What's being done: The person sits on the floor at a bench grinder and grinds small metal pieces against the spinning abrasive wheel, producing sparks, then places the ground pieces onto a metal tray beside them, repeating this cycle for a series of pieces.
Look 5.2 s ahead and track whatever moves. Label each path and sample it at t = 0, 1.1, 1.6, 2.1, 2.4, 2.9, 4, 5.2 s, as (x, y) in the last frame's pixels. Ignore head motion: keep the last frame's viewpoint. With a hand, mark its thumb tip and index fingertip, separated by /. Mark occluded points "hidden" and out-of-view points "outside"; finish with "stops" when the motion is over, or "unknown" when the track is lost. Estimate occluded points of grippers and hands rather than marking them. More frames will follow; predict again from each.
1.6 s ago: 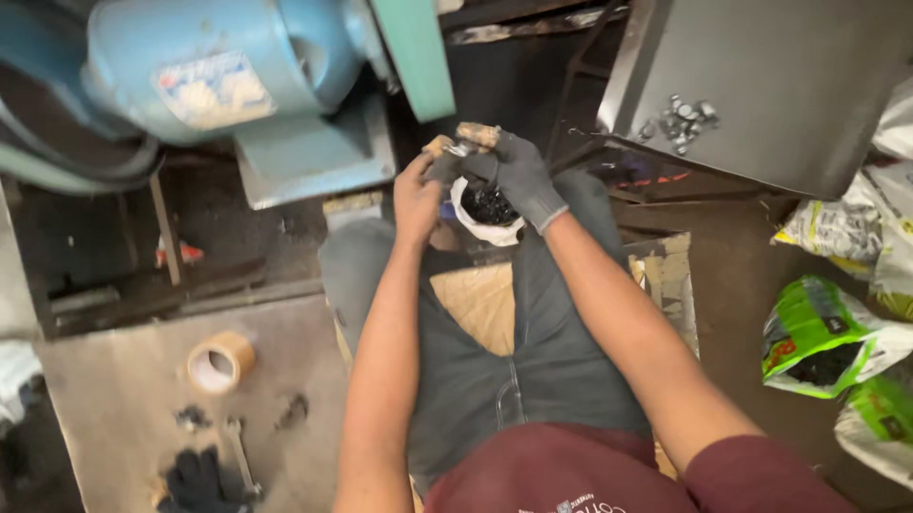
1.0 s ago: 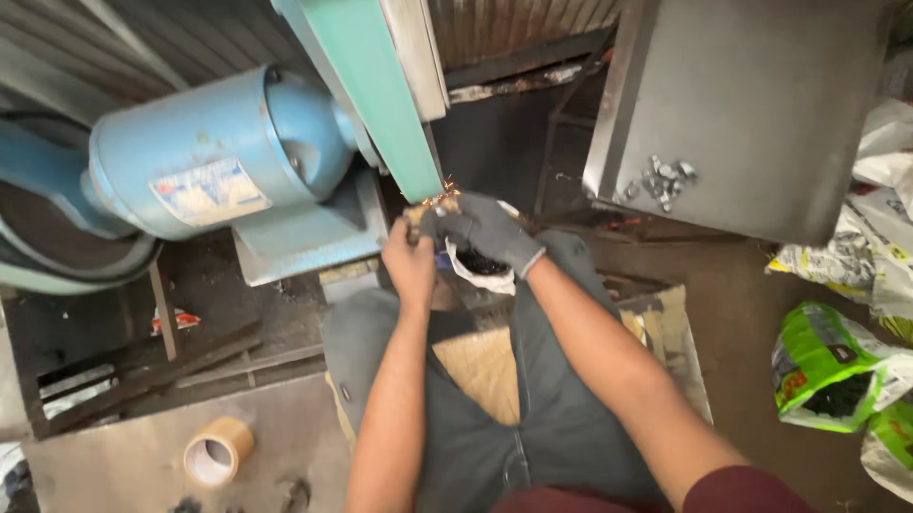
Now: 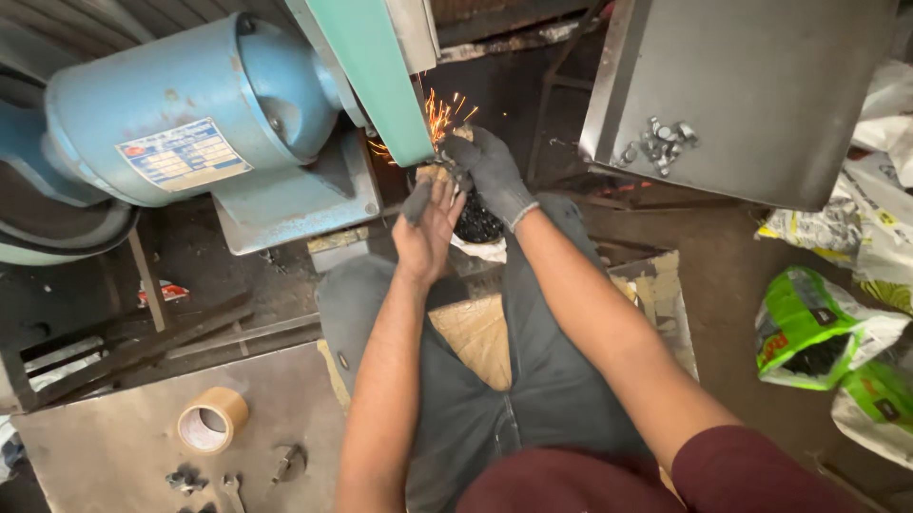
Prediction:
small shiny metal piece: hidden hidden hidden hidden hidden (472, 219) (446, 191) (441, 159)
left hand: (414, 193)/(435, 171) (514, 221)/(504, 201) unknown
right hand: (453, 140)/(448, 139) (632, 91)/(643, 85) unknown

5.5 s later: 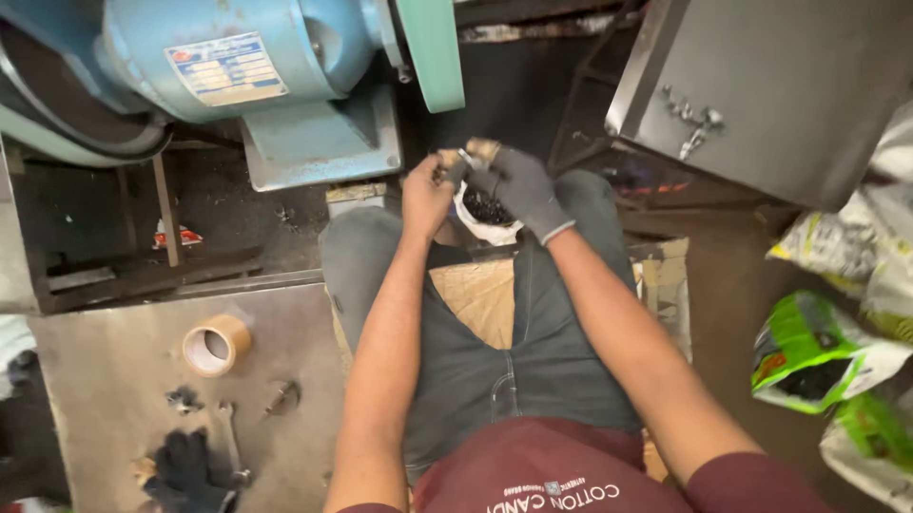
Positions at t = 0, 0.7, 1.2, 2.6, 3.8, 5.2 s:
small shiny metal piece: (466, 158) (451, 137) (468, 153) hidden hidden hidden
small shiny metal piece: hidden hidden hidden (470, 172) (460, 147) (466, 144)
left hand: (446, 179)/(446, 159) (439, 159)/(437, 144) (447, 158)/(457, 149) (472, 181)/(459, 159) (448, 174)/(451, 151) (450, 170)/(451, 145)
right hand: (473, 170)/(479, 158) (454, 147)/(462, 148) (476, 144)/(478, 128) (484, 185)/(477, 188) (465, 166)/(469, 170) (477, 149)/(472, 135)

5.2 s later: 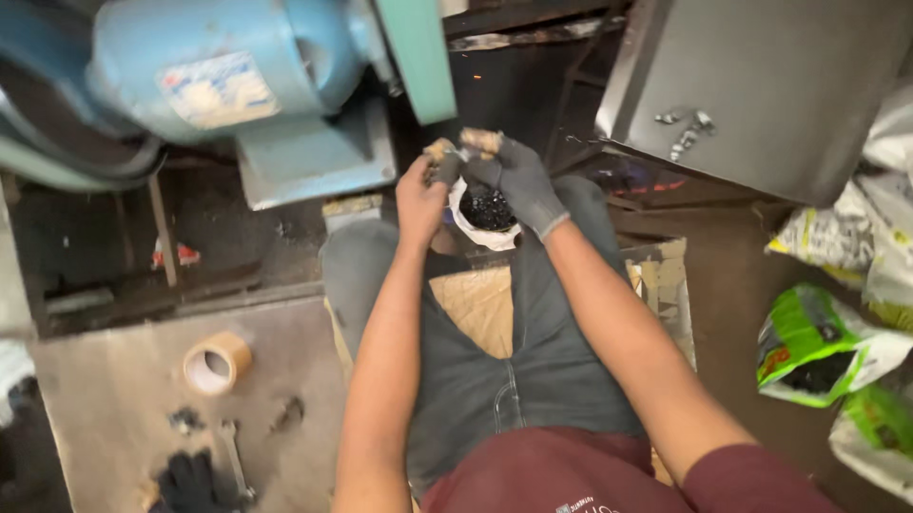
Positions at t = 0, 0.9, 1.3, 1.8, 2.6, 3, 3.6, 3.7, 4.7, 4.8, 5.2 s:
small shiny metal piece: (459, 152) (454, 143) (459, 161) (458, 128) hidden hidden hidden hidden hidden hidden hidden
small shiny metal piece: hidden hidden hidden hidden (487, 169) (456, 183) (452, 144) (451, 143) (461, 133) (460, 154) (451, 151)
left hand: (445, 179)/(444, 154) (438, 165)/(435, 149) (439, 176)/(447, 161) (421, 169)/(439, 153) (471, 190)/(474, 166) (461, 188)/(443, 165) (432, 173)/(441, 153) (433, 164)/(442, 145) (427, 165)/(446, 142) (442, 180)/(442, 156) (434, 170)/(430, 154)
right hand: (471, 158)/(465, 143) (456, 156)/(460, 152) (474, 147)/(475, 138) (479, 127)/(474, 115) (503, 173)/(510, 162) (465, 213)/(455, 200) (449, 148)/(454, 157) (449, 147)/(448, 150) (474, 131)/(466, 121) (471, 167)/(467, 146) (455, 168)/(460, 161)

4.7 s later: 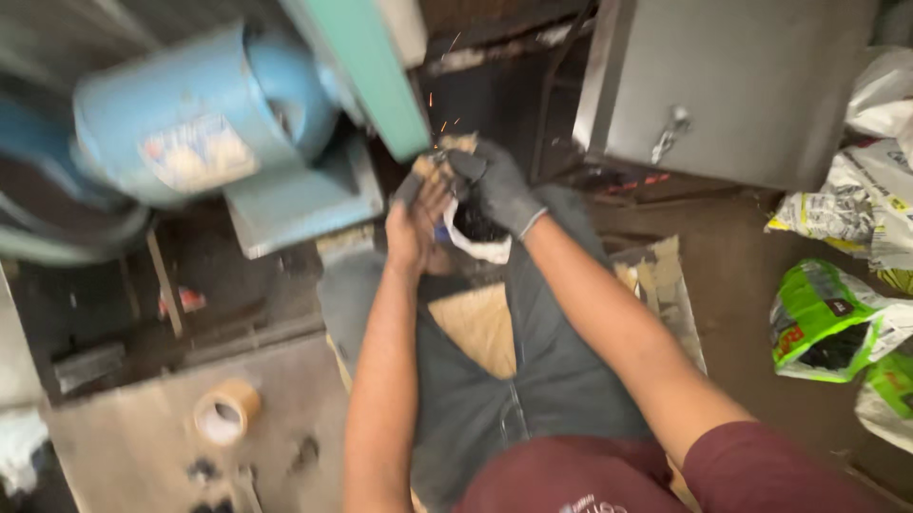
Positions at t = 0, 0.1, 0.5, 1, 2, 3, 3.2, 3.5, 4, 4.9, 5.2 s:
small shiny metal piece: (441, 157) (443, 177) (434, 175) (433, 164) hidden hidden hidden hidden hidden hidden hidden
small shiny metal piece: hidden hidden hidden hidden hidden (479, 188) (446, 209) (440, 208) (429, 165) (442, 165) (445, 180)
left hand: (412, 192)/(429, 166) (429, 204)/(426, 180) (420, 195)/(414, 180) (416, 193)/(410, 177) (410, 205)/(417, 193) (452, 218)/(456, 188) (443, 219)/(436, 191) (428, 218)/(416, 181) (415, 197)/(425, 178) (410, 186)/(432, 167) (428, 198)/(426, 181)
right hand: (453, 155)/(444, 145) (454, 190)/(449, 169) (439, 192)/(444, 184) (436, 178)/(439, 174) (511, 145)/(509, 128) (494, 191)/(497, 174) (457, 224)/(466, 202) (445, 229)/(441, 223) (433, 187)/(428, 182) (446, 144)/(439, 143) (453, 190)/(448, 167)

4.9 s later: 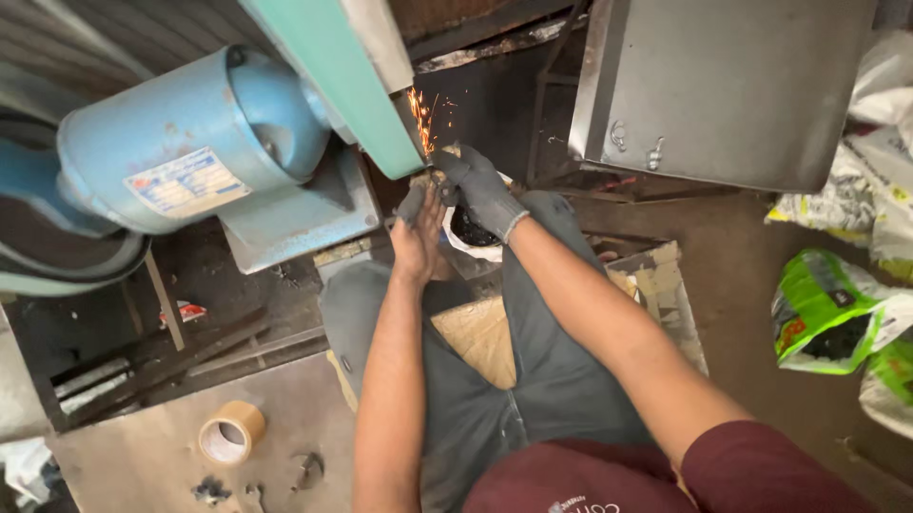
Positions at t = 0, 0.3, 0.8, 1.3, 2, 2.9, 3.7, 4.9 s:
small shiny metal piece: (655, 152) (655, 152) (655, 152) (655, 152) (655, 152) hidden (449, 219) (427, 192)
left hand: (405, 197)/(426, 174) (423, 207)/(421, 189) (413, 205)/(407, 193) (412, 207)/(408, 189) (403, 205)/(425, 179) (491, 191)/(487, 167) (453, 218)/(442, 185) (422, 207)/(425, 197)
right hand: (440, 154)/(433, 152) (449, 201)/(443, 178) (433, 197)/(440, 188) (434, 190)/(434, 174) (439, 147)/(436, 147) (574, 130)/(572, 126) (472, 231)/(460, 212) (449, 185)/(441, 182)

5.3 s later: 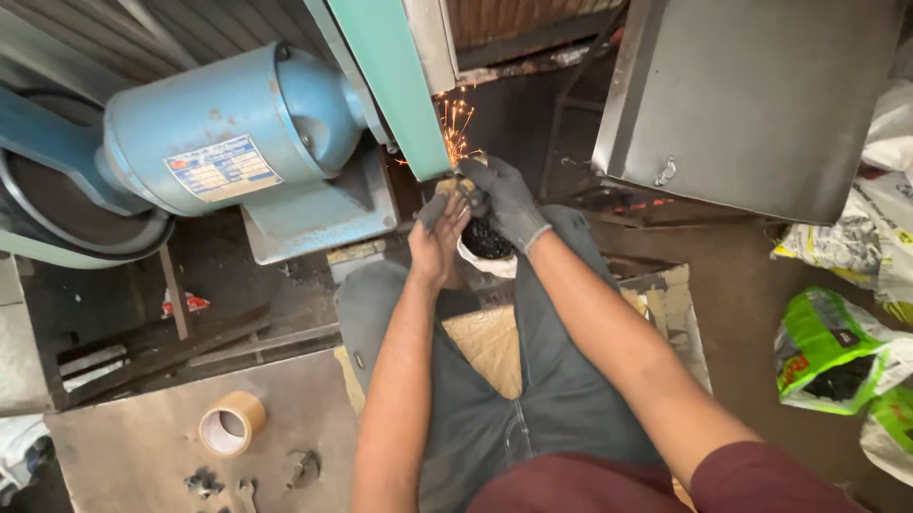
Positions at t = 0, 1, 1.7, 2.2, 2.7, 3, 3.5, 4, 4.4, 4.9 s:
small shiny metal piece: (459, 177) (437, 189) (458, 175) hidden hidden hidden hidden hidden hidden hidden
small shiny metal piece: (665, 172) (665, 172) (665, 172) (665, 172) (533, 206) (470, 253) (445, 188) (454, 206) (461, 187) (457, 212)
left hand: (431, 200)/(451, 178) (429, 212)/(424, 199) (434, 202)/(451, 182) (443, 229)/(447, 216) (486, 235)/(483, 203) (460, 225)/(442, 199) (430, 215)/(437, 202) (441, 226)/(436, 212) (435, 214)/(441, 196) (441, 219)/(437, 197)
right hand: (470, 162)/(463, 160) (448, 206)/(456, 208) (466, 154)/(462, 158) (564, 162)/(574, 153) (541, 184)/(538, 173) (471, 251)/(464, 246) (446, 206)/(450, 211) (458, 224)/(461, 204) (469, 186)/(461, 186) (468, 213)/(465, 196)

